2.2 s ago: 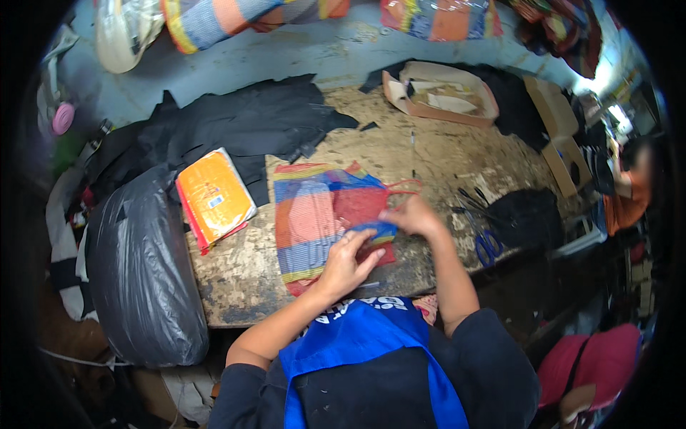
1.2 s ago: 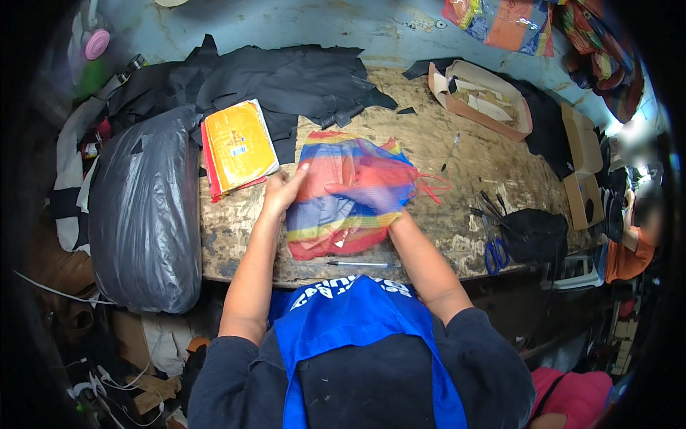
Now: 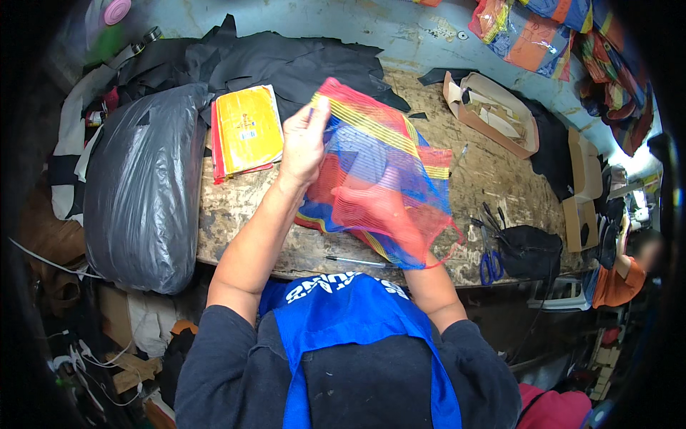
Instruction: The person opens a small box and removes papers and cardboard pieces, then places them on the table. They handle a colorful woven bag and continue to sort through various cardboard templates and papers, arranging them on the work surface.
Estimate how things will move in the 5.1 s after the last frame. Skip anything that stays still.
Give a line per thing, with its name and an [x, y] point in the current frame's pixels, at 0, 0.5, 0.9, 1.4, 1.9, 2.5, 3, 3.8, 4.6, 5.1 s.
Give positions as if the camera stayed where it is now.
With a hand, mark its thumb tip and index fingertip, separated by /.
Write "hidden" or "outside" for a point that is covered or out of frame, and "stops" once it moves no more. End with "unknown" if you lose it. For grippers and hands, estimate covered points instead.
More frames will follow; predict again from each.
striped woven mesh bag: [370, 172] [326, 160] [321, 105] [350, 88] [366, 83] [322, 66] [406, 116] [326, 66] [356, 80] [356, 80]
stack of cardboard templates: [362, 166] [443, 169] [479, 171] [377, 210] [373, 220] [377, 208] [374, 210] [375, 212] [429, 205] [499, 186]
narrow black leather scrap: hidden hidden [351, 161] [351, 161] [351, 161] [351, 161] [378, 97] hidden [334, 82] [334, 82]
straight brown cardboard strip: hidden hidden hidden [364, 173] [364, 173] [364, 173] [364, 173] [364, 173] [376, 156] [378, 147]
left hand: [318, 98]/[335, 101] [262, 99]/[268, 116] [290, 58]/[261, 65] [339, 76]/[340, 71] [337, 15]/[343, 28] [315, 129]/[293, 91] [353, 117]/[348, 116] [290, 65]/[287, 63] [363, 172]/[351, 166] [419, 216]/[425, 183]
right hand: [336, 192]/[350, 152] [450, 168]/[456, 163] [491, 175]/[503, 172] [378, 228]/[379, 224] [373, 233]/[371, 224] [370, 235]/[365, 224] [369, 235]/[364, 225] [368, 236]/[364, 227] [416, 218]/[435, 201] [498, 193]/[523, 189]

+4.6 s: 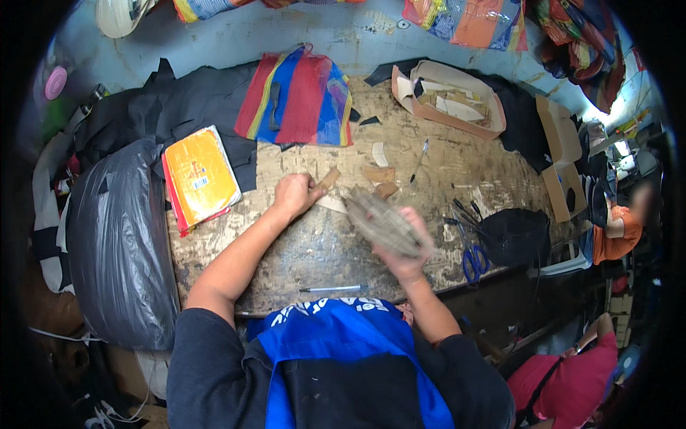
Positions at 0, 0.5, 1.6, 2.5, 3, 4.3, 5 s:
stack of cardboard templates: [388, 225] [463, 186] [423, 186] [433, 162] [456, 163] [283, 203] [266, 217]
clear ballpoint pen with blue cap: [330, 289] [330, 289] [166, 200] [173, 232] stops
curved brown cardboard template: hidden hidden hidden hidden hidden [284, 199] [274, 213]
straight brown cardboard strip: [325, 182] [307, 168] stops
white template strips with pink band: hidden hidden [396, 259] [412, 224] [421, 218] [241, 137] [241, 137]
left hand: [323, 193]/[310, 189] [389, 226]/[389, 191] [175, 205]/[170, 203] [393, 248]/[386, 228] [409, 245]/[397, 231] [268, 216]/[291, 186] [264, 239]/[282, 216]
right hand: [379, 237]/[397, 216] [464, 194]/[492, 182] [429, 189]/[449, 174] [438, 164]/[456, 153] [462, 171]/[487, 153] [294, 213]/[302, 172] [277, 235]/[296, 180]

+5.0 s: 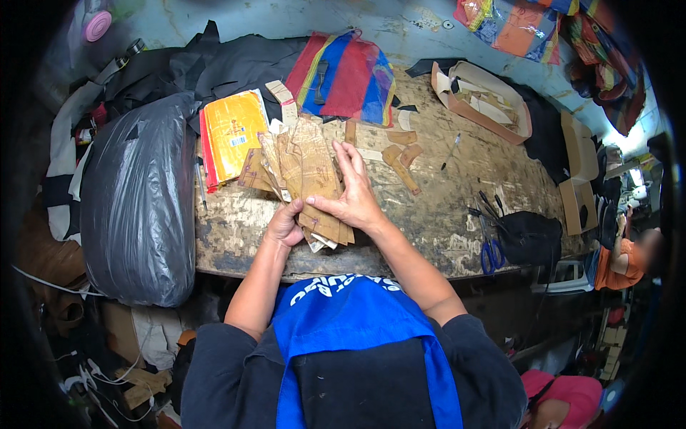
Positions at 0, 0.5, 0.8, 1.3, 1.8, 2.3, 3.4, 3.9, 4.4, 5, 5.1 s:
stack of cardboard templates: [303, 180] [245, 173] [244, 147] [237, 139] [214, 222] [224, 270] [245, 278] [241, 278] [238, 272] stops
curved cardboard template with taped tip: hidden [311, 206] [313, 196] [313, 196] [313, 196] [261, 191] [290, 222] stops
curved brown cardboard template: [319, 172] [387, 171] [361, 134] [387, 123] [302, 143] [304, 158] [305, 161] [305, 160] [305, 160] [328, 162] [327, 152]
pointed brown cardboard template: hidden hidden hidden hidden hidden hidden hidden [312, 178] [267, 203] [269, 197] [269, 197]
left hand: [298, 201]/[316, 184] [261, 184]/[263, 172] [258, 153]/[255, 146] [248, 143]/[250, 136] [223, 231]/[229, 213] [231, 292]/[242, 257] [259, 324]/[273, 268] [261, 331]/[281, 273] [266, 325]/[282, 275] [263, 318]/[276, 270] [264, 316]/[275, 268]
right hand: [313, 198]/[339, 148] [382, 177]/[385, 178] [369, 150]/[376, 144] [391, 123]/[391, 130] [310, 138]/[315, 150] [273, 199]/[264, 200] [322, 192]/[336, 185] [331, 189]/[347, 171] [275, 213]/[286, 210] [344, 177]/[355, 168] [336, 165]/[342, 159]

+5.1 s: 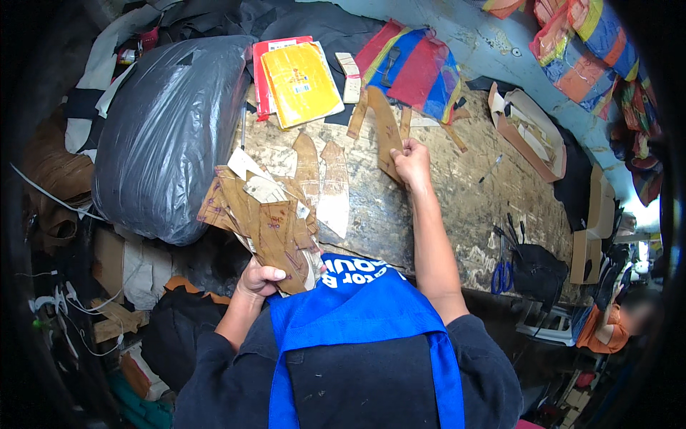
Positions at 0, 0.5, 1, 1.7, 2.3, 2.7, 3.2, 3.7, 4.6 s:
stack of cardboard templates: [264, 222] [258, 196] [269, 157] [293, 157] [287, 152] [275, 160] [263, 171] [268, 169] [282, 155]
curved brown cardboard template: [386, 131] [310, 85] [316, 73] stops
narrow curved cardboard template: hidden hidden [290, 144] [312, 171] [310, 167] [377, 98] [350, 123] [327, 70] [327, 70]
short bent cardboard template: hidden hidden hidden hidden hidden [285, 175] [270, 182] [274, 185] [289, 172]
straight white cardboard strip: hidden hidden hidden hidden [359, 128] [359, 128] [359, 128] [359, 128] [380, 85]
taped brown cardboard strip: [358, 114] [358, 114] [358, 114] [358, 114] [358, 114] [358, 114] [358, 114] [374, 115] [399, 118]
small cardboard tab template: hidden hidden hidden [280, 111] [272, 108] [260, 119] [247, 130] [251, 134] [271, 115]
left hand: [281, 277]/[303, 231] [275, 243]/[296, 200] [286, 196]/[305, 160] [319, 195]/[328, 160] [319, 185]/[322, 155] [307, 194]/[310, 160] [292, 197]/[292, 167] [293, 201]/[295, 171] [309, 189]/[314, 161]
right hand: [385, 148]/[391, 144] [323, 121]/[338, 101] [333, 164]/[342, 150] [343, 180]/[330, 149] [360, 162]/[354, 147] [412, 116]/[414, 108] [362, 146]/[378, 138] [343, 99]/[365, 99] [392, 112]/[399, 107]

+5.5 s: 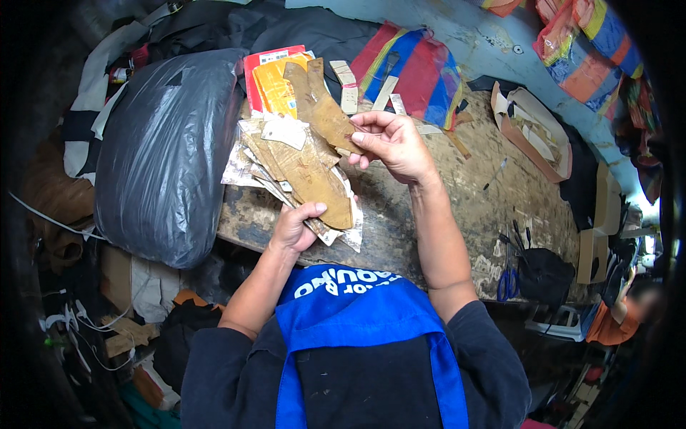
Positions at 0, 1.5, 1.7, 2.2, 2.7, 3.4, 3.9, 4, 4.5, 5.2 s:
stack of cardboard templates: [292, 172] [292, 170] [295, 162] [298, 169] [297, 182] [294, 181] [297, 181] [296, 181] [302, 182] [250, 179]
short bent cardboard template: [334, 124] hidden hidden [382, 129] stops
long tapered cardboard template: [313, 182] [322, 174] [319, 168] [354, 179] [497, 237] [529, 248] [527, 238] [525, 233] [518, 239] [477, 245]
two-lobed cardboard template: hidden hidden hidden hidden [323, 182] [314, 183] [325, 186] [322, 184] [324, 187] [271, 178]
small cardboard tab template: [285, 131] [308, 112] [360, 90] [370, 101] stops
left hand: [324, 207]/[332, 173] [327, 208]/[332, 175] [325, 203]/[331, 166] [327, 209]/[337, 177] [317, 222]/[336, 187] [309, 218]/[323, 185] [317, 221]/[325, 187] [315, 219]/[322, 187] [318, 223]/[331, 190] [271, 218]/[286, 178]
right hand: [354, 133]/[348, 122] [331, 137]/[320, 123] [359, 92]/[363, 77] [351, 162]/[351, 152] [484, 208]/[503, 208] [509, 249]/[528, 243] [523, 237]/[530, 233] [523, 235]/[525, 228] [514, 234]/[513, 227] [462, 225]/[460, 218]

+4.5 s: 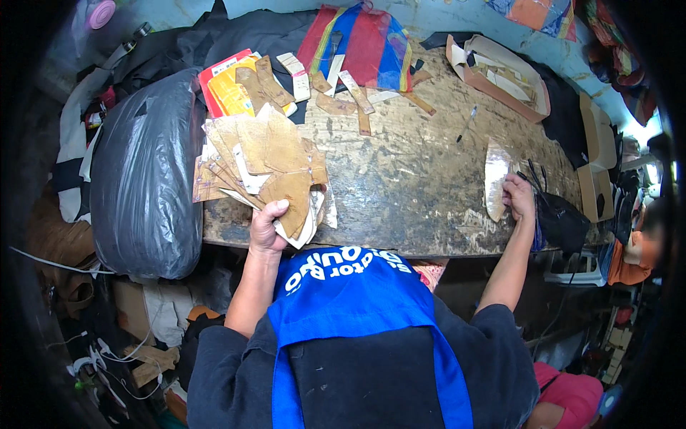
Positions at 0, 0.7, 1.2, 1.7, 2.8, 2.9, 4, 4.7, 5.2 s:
stack of cardboard templates: [264, 172] [215, 180] [294, 157] [294, 159] [291, 160] [291, 160] [298, 151] [306, 154] [307, 161]
long tapered cardboard template: [496, 180] [428, 187] [507, 199] [517, 186] [502, 185] stops
two-lobed cardboard template: [285, 172] [234, 174] [313, 160] [311, 164] [314, 162] [316, 162] [395, 141] hidden hidden
left hand: [285, 207]/[295, 174] [240, 210]/[250, 172] [306, 194]/[325, 164] [306, 198]/[324, 168] [307, 198]/[320, 165] [310, 198]/[320, 165] [310, 181]/[329, 151] [322, 185]/[334, 157] [321, 187]/[340, 162]
right hand: [504, 183]/[501, 176] [442, 182]/[439, 176] [487, 202]/[485, 196] [494, 191]/[493, 184] [484, 164]/[488, 158] [477, 160]/[482, 154] [424, 144]/[428, 125] [358, 160]/[369, 132] [360, 148]/[356, 153]

